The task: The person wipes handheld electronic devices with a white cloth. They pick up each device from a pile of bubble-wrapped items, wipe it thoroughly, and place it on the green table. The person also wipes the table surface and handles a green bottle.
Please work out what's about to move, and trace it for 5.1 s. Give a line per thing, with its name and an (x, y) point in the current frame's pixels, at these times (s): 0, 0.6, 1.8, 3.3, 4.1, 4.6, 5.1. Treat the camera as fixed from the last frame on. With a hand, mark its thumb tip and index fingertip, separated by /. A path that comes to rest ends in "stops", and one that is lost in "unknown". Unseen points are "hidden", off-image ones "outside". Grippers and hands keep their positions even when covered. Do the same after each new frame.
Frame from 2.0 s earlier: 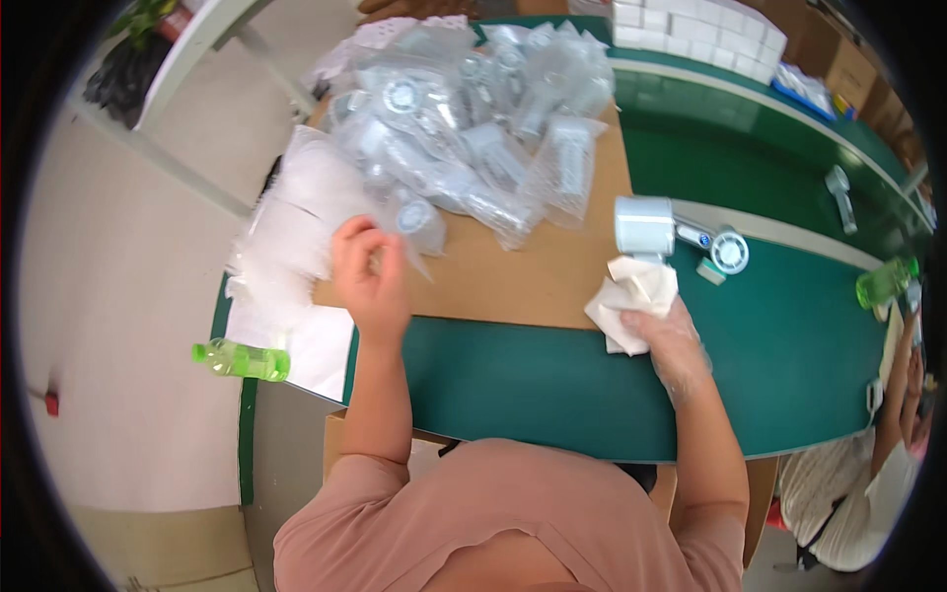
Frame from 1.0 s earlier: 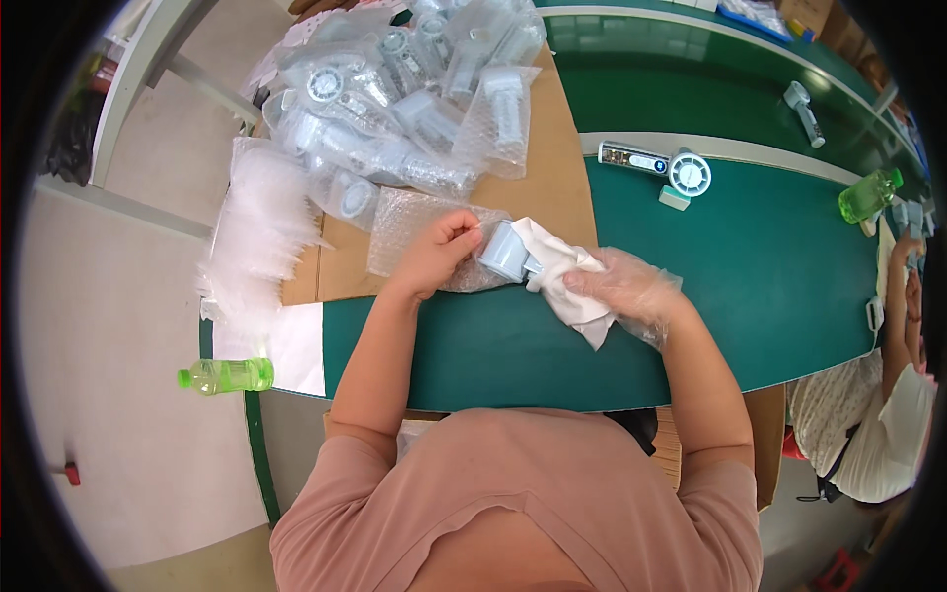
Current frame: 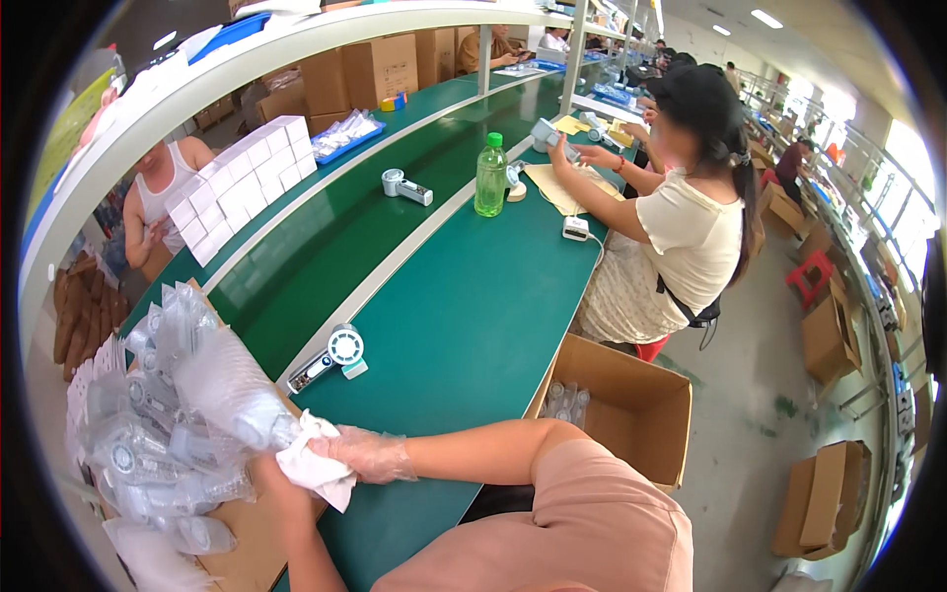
white cloth: (317, 460) (329, 446) (368, 359) (394, 321) stops
light blue handheld fan: (272, 426) (272, 434) (165, 400) stops
bubble wrap pouch: (231, 389) (248, 432) (160, 398) (170, 397) stops
left hand: (307, 441)/(293, 425) (280, 454)/(286, 449) (194, 431)/(190, 428) (346, 483)/(340, 477) (345, 484)/(342, 478) (347, 477)/(343, 472) (349, 473)/(346, 468)
right hand: (309, 435)/(300, 446) (322, 428)/(323, 435) (378, 324)/(343, 336) (415, 289)/(399, 292) (411, 298)/(397, 295) stops

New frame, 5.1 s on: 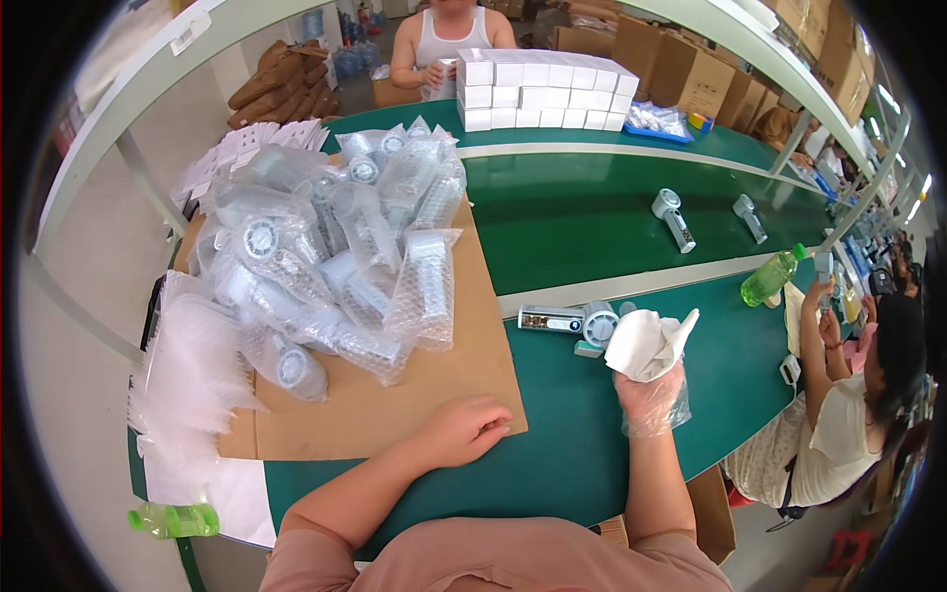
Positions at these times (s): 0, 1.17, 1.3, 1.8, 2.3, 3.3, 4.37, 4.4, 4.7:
white cloth: (648, 343) (649, 346) (650, 346) (649, 346) (648, 345) (645, 237) (481, 390) (476, 395) (498, 388)
light blue handheld fan: (672, 218) (672, 218) (672, 218) (672, 218) (672, 218) (649, 213) (490, 358) (482, 364) (493, 366)
left hand: (505, 430)/(504, 423) (507, 430)/(505, 425) (507, 430)/(505, 425) (505, 430)/(505, 423) (504, 428)/(505, 423) (501, 432)/(502, 424) (492, 438)/(495, 404) (489, 441)/(490, 405) (467, 419)/(475, 389)
right hand: (676, 338)/(664, 318) (664, 340)/(658, 317) (672, 339)/(662, 316) (674, 339)/(663, 317) (673, 338)/(663, 317) (664, 232)/(679, 227) (520, 371)/(484, 374) (513, 378)/(480, 382) (537, 367)/(503, 362)

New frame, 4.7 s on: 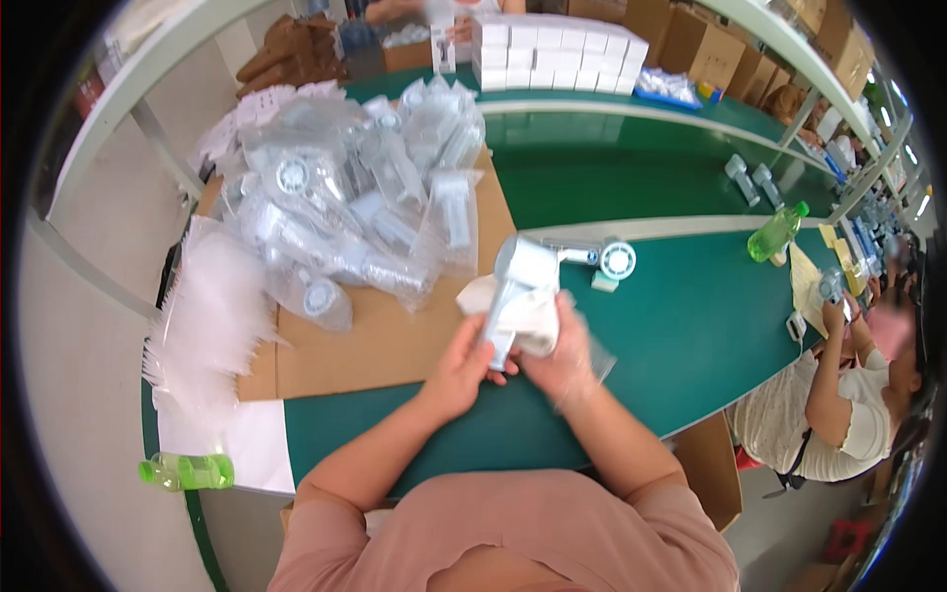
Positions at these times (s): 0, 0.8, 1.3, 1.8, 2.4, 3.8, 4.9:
white cloth: (521, 314) (489, 279) (496, 290) (548, 306) (548, 299) (566, 368) (549, 359)
light blue handheld fan: (516, 292) (505, 320) (504, 327) (516, 302) (552, 295) (544, 323) (531, 319)
bubble wrap pouch: hidden hidden hidden hidden hidden (433, 288) (507, 221)
left hand: (492, 341)/(498, 316) (486, 358)/(474, 332) (489, 361)/(471, 338) (497, 348)/(475, 320) (525, 365)/(504, 344) (491, 352)/(483, 342) (487, 329)/(480, 304)
right hand: (558, 294)/(526, 287) (506, 287)/(506, 262) (508, 298)/(514, 273) (561, 273)/(533, 263) (563, 279)/(541, 273) (574, 356)/(561, 330) (552, 345)/(537, 330)

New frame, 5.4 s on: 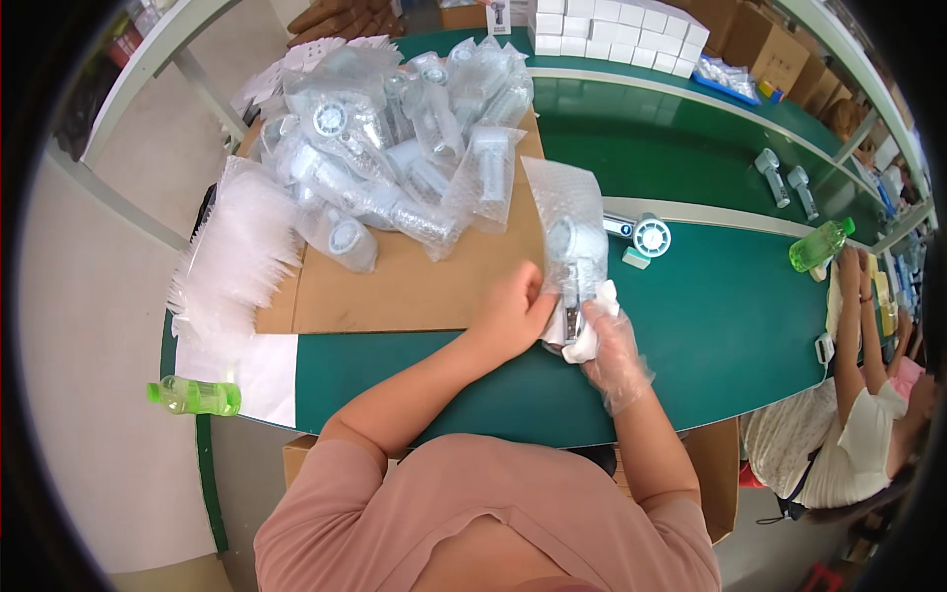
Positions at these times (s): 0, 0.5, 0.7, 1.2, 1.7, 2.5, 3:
white cloth: (587, 329) (589, 341) (568, 371) (572, 289) (543, 259) (520, 282) (535, 286)
light blue handheld fan: (573, 272) (549, 315) (526, 338) (445, 53) hidden hidden hidden
bubble wrap pouch: (568, 225) (544, 298) (535, 348) (448, 50) hidden hidden hidden
left hand: (549, 292)/(548, 283) (524, 269)/(528, 278) (517, 288)/(516, 297) (434, 7)/outside (466, 242)/(465, 215) (459, 275)/(462, 262) (459, 275)/(462, 265)
right hand: (583, 304)/(579, 290) (578, 341)/(573, 321) (563, 380)/(566, 368) (618, 263)/(571, 250) (618, 229)/(552, 231) (571, 281)/(559, 257) (585, 255)/(561, 250)

